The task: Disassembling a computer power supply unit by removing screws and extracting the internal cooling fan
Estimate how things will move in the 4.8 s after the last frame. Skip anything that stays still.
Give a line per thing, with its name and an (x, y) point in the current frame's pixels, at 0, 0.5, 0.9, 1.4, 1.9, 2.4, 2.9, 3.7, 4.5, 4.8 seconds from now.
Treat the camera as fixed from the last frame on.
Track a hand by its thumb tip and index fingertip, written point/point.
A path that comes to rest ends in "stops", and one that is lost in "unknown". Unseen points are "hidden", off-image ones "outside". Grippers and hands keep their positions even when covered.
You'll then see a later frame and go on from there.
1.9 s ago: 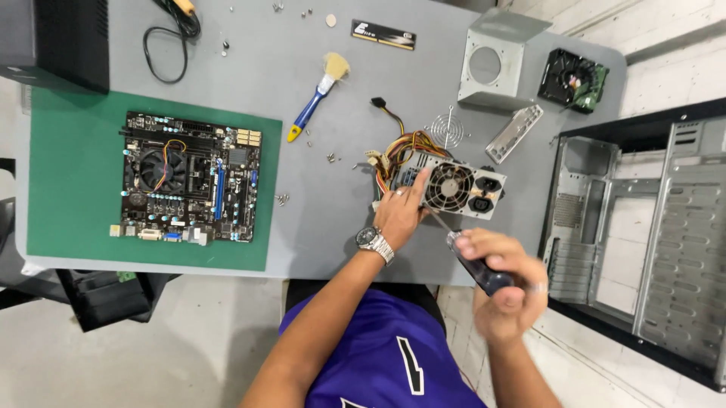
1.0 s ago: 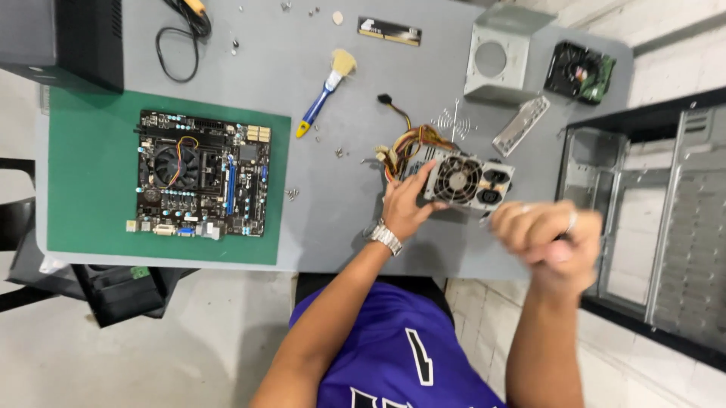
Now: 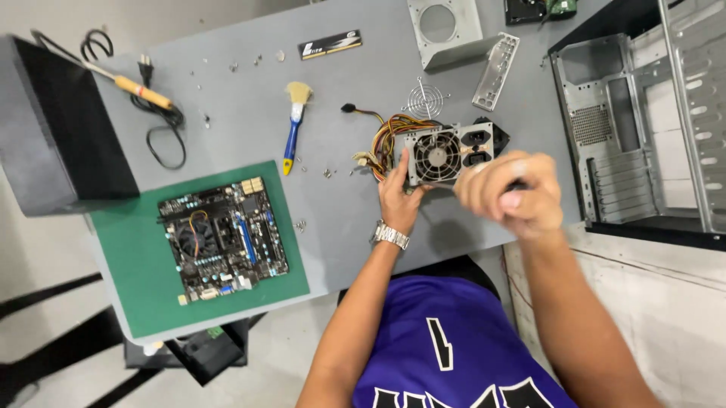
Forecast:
screwdriver with dark translucent handle: (493, 187) (490, 206) (518, 181) (521, 166) (499, 206) (505, 208) (505, 214) (514, 199) (502, 189) (499, 201)
power supply unit with colored cables: (445, 154) (441, 154) (440, 155) (436, 154) (443, 153) (445, 151) (451, 152) (448, 158) (443, 164) (442, 176)
black cooling fan with blue and white label: (437, 156) (434, 157) (434, 157) (433, 157) (436, 158) (437, 156) (442, 158) (441, 163) (439, 172) (437, 186)
left hand: (432, 187)/(403, 151) (427, 183)/(402, 150) (429, 187)/(404, 151) (431, 185)/(402, 147) (432, 186)/(403, 153) (430, 186)/(405, 151) (436, 183)/(433, 164) (430, 187)/(424, 183) (376, 172)/(375, 167) (333, 189)/(330, 182)
right hand: (501, 205)/(495, 218) (483, 174)/(473, 203) (506, 174)/(490, 163) (533, 165)/(508, 145) (521, 234)/(518, 174) (473, 237)/(503, 202) (553, 239)/(545, 214) (489, 201)/(539, 178) (478, 172)/(491, 168) (477, 187)/(490, 185)

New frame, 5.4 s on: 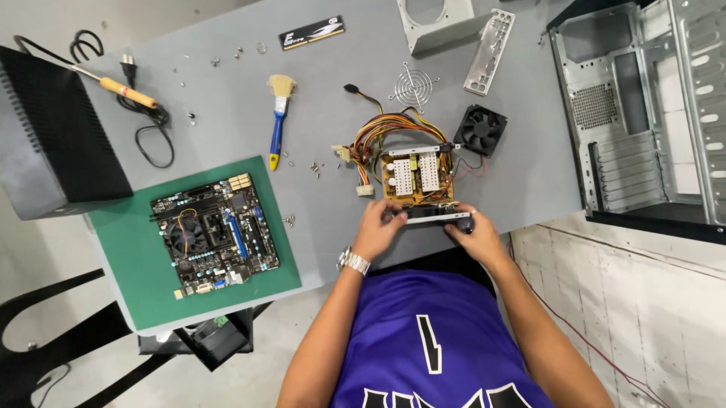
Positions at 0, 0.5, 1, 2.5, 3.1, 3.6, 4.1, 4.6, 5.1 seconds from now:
screwdriver with dark translucent handle: (465, 226) (475, 220) (455, 224) (508, 205) (518, 196) (523, 190) (531, 194) (540, 206) (547, 210)
black cooling fan with blue and white label: (420, 211) (421, 208) (418, 202) (506, 170) (517, 162) (517, 154) (519, 155) (508, 168) (508, 168)
left hand: (406, 216)/(399, 207) (401, 207)/(402, 201) (407, 195)/(406, 191) (373, 219)/(375, 225) (395, 234)/(384, 225) (396, 227)/(388, 224) (389, 218)/(400, 214) (402, 221)/(396, 228) (325, 181)/(321, 183)
right hand: (446, 227)/(456, 208) (456, 218)/(456, 197) (438, 222)/(442, 204) (508, 175)/(514, 171) (522, 169)/(525, 163) (524, 163)/(528, 159) (532, 162)/(541, 167) (548, 174)/(545, 185) (561, 192)/(570, 199)

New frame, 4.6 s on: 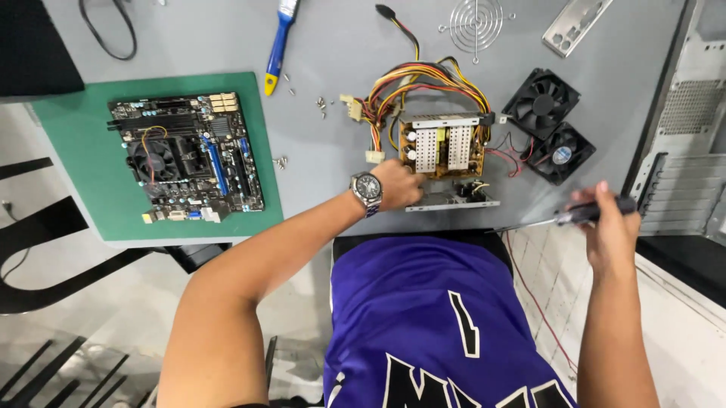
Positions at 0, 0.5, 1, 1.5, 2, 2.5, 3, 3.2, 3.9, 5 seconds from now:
screwdriver with dark translucent handle: (574, 215) (591, 244) (460, 231) (454, 220) (461, 225) (454, 228) (581, 260) (646, 270) (659, 167) (662, 157)
power supply unit with colored cables: (446, 158) (437, 163) (433, 167) (446, 163) (453, 171) (459, 167) (465, 173) (465, 168) (476, 161) (475, 162)
left hand: (412, 189)/(403, 196) (332, 131)/(327, 130) (356, 122)/(347, 112) (402, 113)/(374, 43) (422, 122)/(398, 40) (416, 55)/outside (439, 172)/(446, 159) (491, 213)/(491, 173) (513, 142)/(527, 108) (532, 125)/(529, 118)
right hand: (600, 183)/(590, 193) (619, 232)/(626, 242) (444, 235)/(453, 200) (447, 219)/(449, 199) (448, 225)/(453, 209) (443, 230)/(444, 203) (544, 230)/(555, 237) (701, 254)/(690, 265) (659, 137)/(644, 154) (658, 124)/(640, 148)

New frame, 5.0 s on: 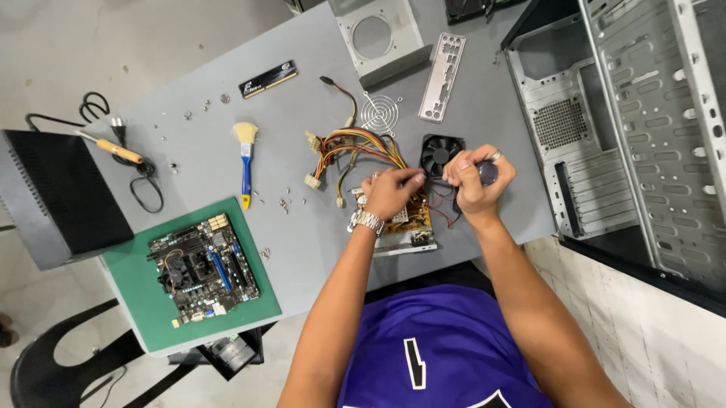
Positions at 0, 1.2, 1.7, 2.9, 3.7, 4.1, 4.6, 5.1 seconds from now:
screwdriver with dark translucent handle: (479, 175) (472, 175) (466, 179) (471, 185) (453, 195) (436, 178) (440, 189) (444, 197)
left hand: (421, 177)/(423, 172) (435, 177)/(431, 173) (433, 178)/(430, 173) (440, 185)/(420, 183) (432, 182)/(421, 182) (430, 189)/(424, 179) (434, 189)/(424, 179) (444, 196)/(422, 178)
right hand: (459, 155)/(465, 173) (450, 154)/(455, 173) (443, 160)/(450, 179) (467, 170)/(476, 163) (434, 171)/(468, 177) (428, 185)/(444, 174) (428, 203)/(445, 163) (424, 212)/(430, 181)

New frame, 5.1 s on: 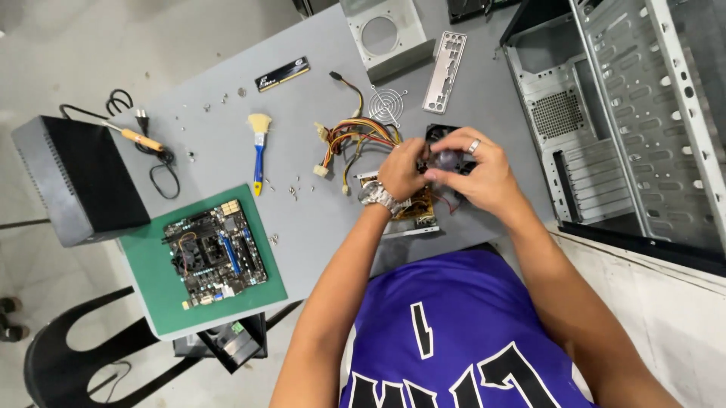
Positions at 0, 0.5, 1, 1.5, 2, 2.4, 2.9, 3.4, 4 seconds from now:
screwdriver with dark translucent handle: (445, 161) (458, 161) (445, 166) (438, 168) (450, 151) (495, 151) (487, 153) (490, 154) (467, 162)
left hand: (446, 173)/(426, 157) (443, 168)/(439, 163) (430, 168)/(422, 168) (435, 164)/(428, 160) (440, 165)/(434, 158) (402, 164)/(401, 156) (412, 212)/(406, 196) (411, 212)/(406, 197) (435, 176)/(439, 151)
right hand: (426, 175)/(431, 145) (437, 162)/(433, 145) (436, 168)/(426, 159) (441, 185)/(437, 134) (447, 184)/(444, 149) (480, 158)/(487, 142) (477, 155)/(485, 145) (479, 155)/(487, 145) (454, 173)/(456, 153)

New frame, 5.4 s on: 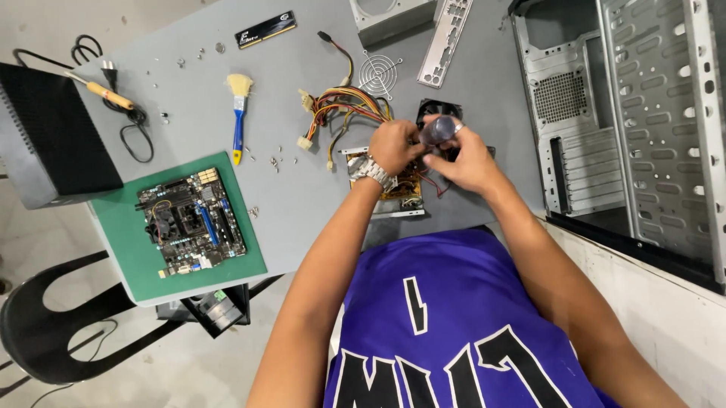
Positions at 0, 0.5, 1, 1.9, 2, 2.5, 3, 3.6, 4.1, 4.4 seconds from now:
screwdriver with dark translucent handle: (439, 133) (467, 125) (475, 126) (501, 191) (479, 194) (468, 189) (435, 214) (416, 219) (410, 194) (435, 189)
left hand: (425, 146)/(414, 143) (381, 134)/(387, 122) (373, 172)/(378, 166) (392, 186)/(385, 170) (392, 183)/(385, 170) (390, 184)/(385, 170) (431, 206)/(433, 195) (425, 204)/(424, 199) (419, 200)/(415, 197) (428, 192)/(427, 191)
right hand: (423, 159)/(427, 122) (447, 137)/(450, 120) (455, 135)/(459, 123) (468, 187)/(479, 185) (453, 194)/(460, 188) (443, 188)/(448, 188) (415, 214)/(413, 201) (389, 236)/(403, 216) (380, 202)/(404, 178) (408, 195)/(451, 180)

